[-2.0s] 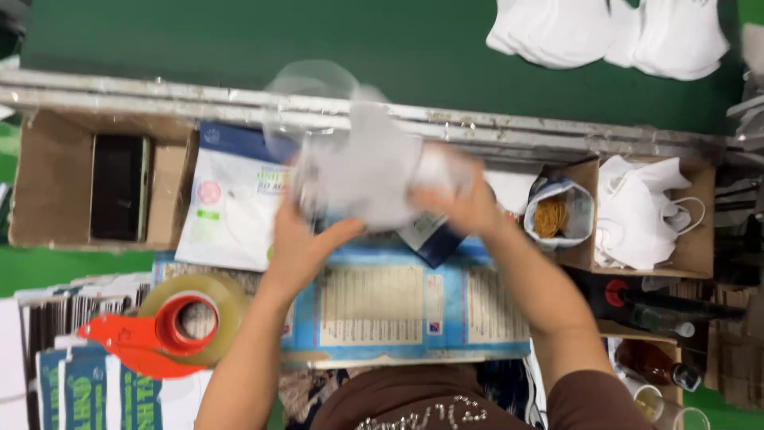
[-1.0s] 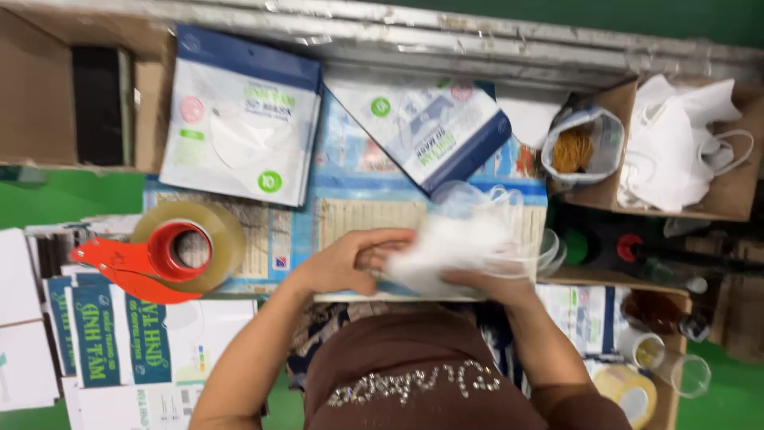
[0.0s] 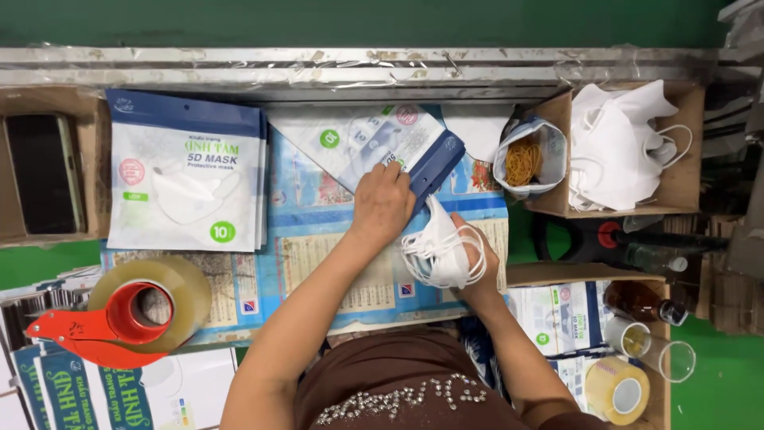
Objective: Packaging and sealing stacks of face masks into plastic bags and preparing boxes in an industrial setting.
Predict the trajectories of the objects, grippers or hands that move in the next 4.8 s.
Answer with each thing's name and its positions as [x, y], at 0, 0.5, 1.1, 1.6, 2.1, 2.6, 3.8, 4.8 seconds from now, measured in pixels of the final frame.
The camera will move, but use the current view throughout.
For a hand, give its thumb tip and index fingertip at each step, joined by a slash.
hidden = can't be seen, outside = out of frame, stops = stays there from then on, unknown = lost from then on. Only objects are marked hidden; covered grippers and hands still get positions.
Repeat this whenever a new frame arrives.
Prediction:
stack of white face masks: [442, 248] [444, 205] [416, 266] hidden hidden hidden hidden hidden
stack of white face masks: hidden hidden hidden hidden hidden hidden outside [383, 270]
blue and white plastic mask bag: [382, 146] [395, 167] [351, 263] [369, 289] [372, 306] [370, 292] [167, 162] [173, 170]
left hand: [410, 192]/[405, 188] [391, 190]/[387, 191] [403, 289]/[402, 271] [389, 295]/[381, 271] [399, 285]/[390, 283] [389, 278]/[376, 268] [176, 144]/[104, 116] [380, 296]/[383, 267]
right hand: [441, 248]/[453, 221] [419, 219]/[419, 203] [396, 290]/[386, 252] [417, 284]/[408, 270] [402, 292]/[400, 283] [398, 296]/[404, 293] outside [397, 289]/[392, 262]

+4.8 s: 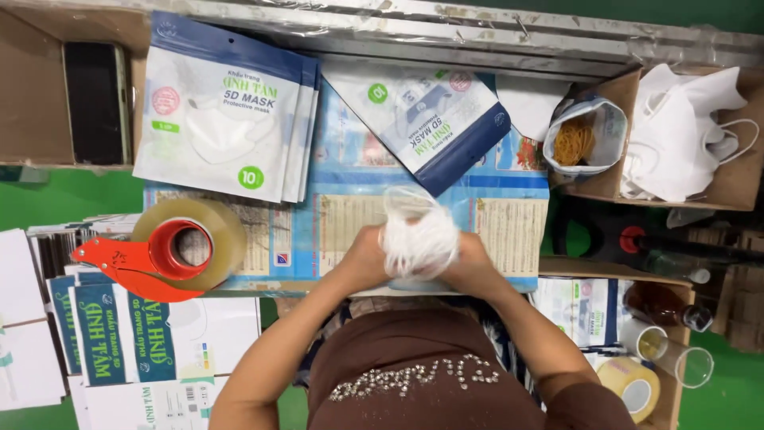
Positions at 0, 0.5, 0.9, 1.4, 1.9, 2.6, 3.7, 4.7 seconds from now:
stack of white face masks: [419, 242] [429, 280] [527, 211] [528, 202] [514, 202] hidden hidden hidden
blue and white plastic mask bag: [424, 123] [424, 123] [424, 123] [432, 120] [436, 150] [419, 263] [416, 242] [212, 96]
left hand: [411, 269]/[418, 240] [421, 273]/[430, 243] [447, 198]/[459, 173] [451, 164]/[451, 159] [468, 205]/[465, 200] [469, 292]/[463, 245] [400, 240]/[378, 196] [306, 124]/[245, 66]
right hand: [429, 265]/[426, 237] [432, 260]/[438, 228] [481, 229]/[471, 216] [492, 205]/[492, 186] [474, 218]/[466, 200] [455, 285]/[439, 256] [462, 250]/[460, 238] [425, 21]/outside

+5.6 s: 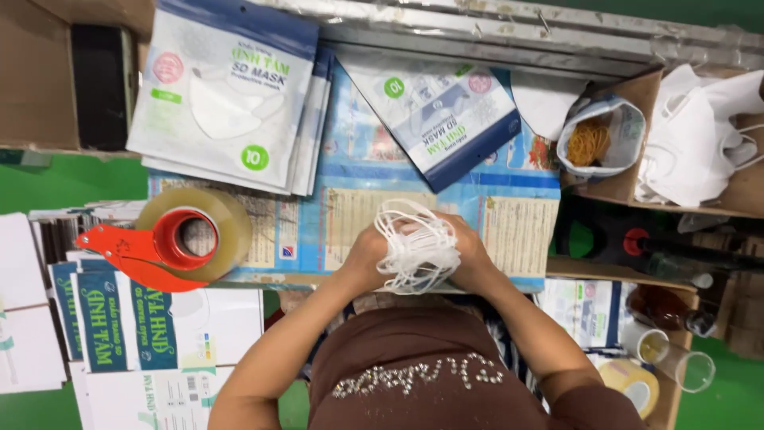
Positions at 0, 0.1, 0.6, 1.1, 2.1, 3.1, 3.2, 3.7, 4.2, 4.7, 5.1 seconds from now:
stack of white face masks: [418, 251] [415, 276] [520, 218] [529, 189] [472, 249] hidden hidden hidden hidden hidden hidden
stack of white face masks: outside outside outside outside outside outside outside outside outside [537, 37] [421, 200]
blue and white plastic mask bag: [436, 119] [436, 119] [436, 119] [454, 98] [432, 208] [403, 243] [410, 231] [235, 59] [218, 74] stops
left hand: [413, 262]/[414, 234] [417, 271]/[425, 244] [460, 198]/[475, 176] [471, 146]/[469, 144] [458, 263]/[456, 243] [416, 213]/[404, 210] [400, 204]/[384, 189] [225, 33]/outside [246, 49]/[191, 4] [433, 208]/[397, 124] [407, 225]/[407, 203]
right hand: [420, 259]/[420, 227] [420, 268]/[421, 234] [484, 226]/[485, 197] [501, 193]/[501, 177] [456, 247]/[451, 235] [458, 262]/[457, 254] [463, 262]/[459, 249] [401, 93]/[428, 13] outside [572, 55]/outside [440, 242]/[443, 187]

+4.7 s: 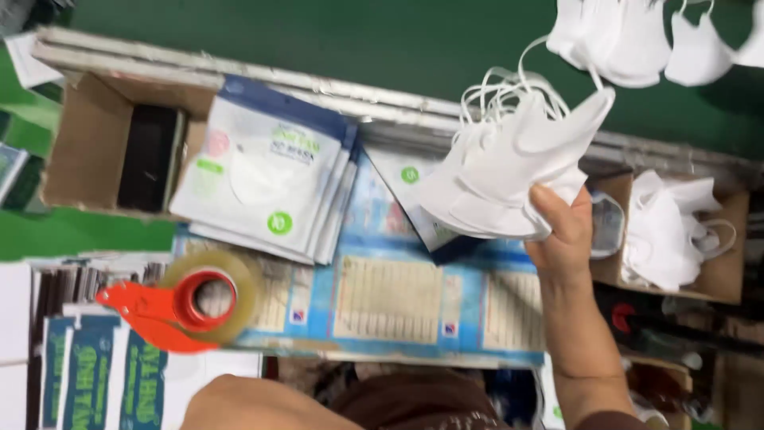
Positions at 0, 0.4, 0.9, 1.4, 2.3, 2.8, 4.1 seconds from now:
stack of white face masks: [513, 167] [422, 290] [408, 338] [421, 327] [515, 295] [502, 297] hidden
blue and white plastic mask bag: [424, 203] [424, 203] [424, 203] [424, 203] [436, 209] [439, 238] [430, 371]
left hand: [442, 310]/[415, 244] [409, 312]/[408, 291] [405, 337]/[397, 278] [412, 354]/[416, 320] [457, 259]/[457, 254] [460, 263]/[459, 262] [433, 367]/[423, 366]
right hand: [541, 184]/[552, 134] [438, 329]/[439, 276] [413, 340]/[419, 309] [428, 335]/[430, 302] [491, 296]/[488, 279] [477, 287]/[473, 269] [447, 355]/[444, 345]

